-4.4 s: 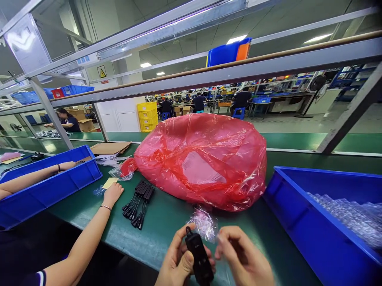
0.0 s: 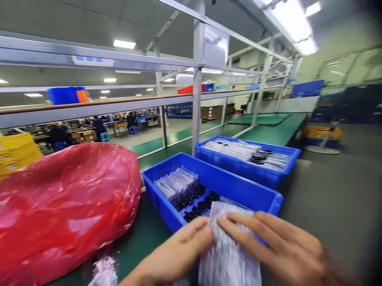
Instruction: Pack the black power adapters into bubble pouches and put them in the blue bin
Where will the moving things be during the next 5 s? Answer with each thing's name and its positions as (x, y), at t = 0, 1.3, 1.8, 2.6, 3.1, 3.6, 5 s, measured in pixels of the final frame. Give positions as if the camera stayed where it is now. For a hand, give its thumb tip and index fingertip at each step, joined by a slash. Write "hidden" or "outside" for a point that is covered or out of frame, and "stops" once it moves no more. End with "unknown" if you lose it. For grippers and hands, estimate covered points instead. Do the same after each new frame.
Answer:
clear bubble pouch: (228, 248) (237, 194) (232, 193) (244, 201) stops
left hand: (211, 224)/(227, 227) (242, 219)/(252, 212) (240, 220)/(253, 213) (256, 224)/(248, 206) (177, 183)/(169, 185) (164, 195)/(162, 193) (176, 188)/(177, 186)

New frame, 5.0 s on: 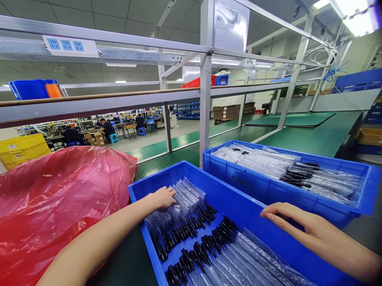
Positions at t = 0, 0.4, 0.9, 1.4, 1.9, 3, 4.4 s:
left hand: (171, 210)/(173, 206) (180, 206)/(183, 199) (188, 203)/(189, 200) (200, 209)/(201, 206) outside outside outside

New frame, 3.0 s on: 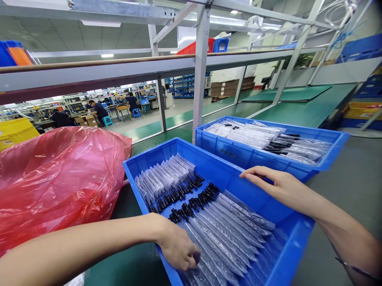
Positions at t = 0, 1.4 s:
left hand: (185, 266)/(178, 272) (211, 254)/(211, 250)

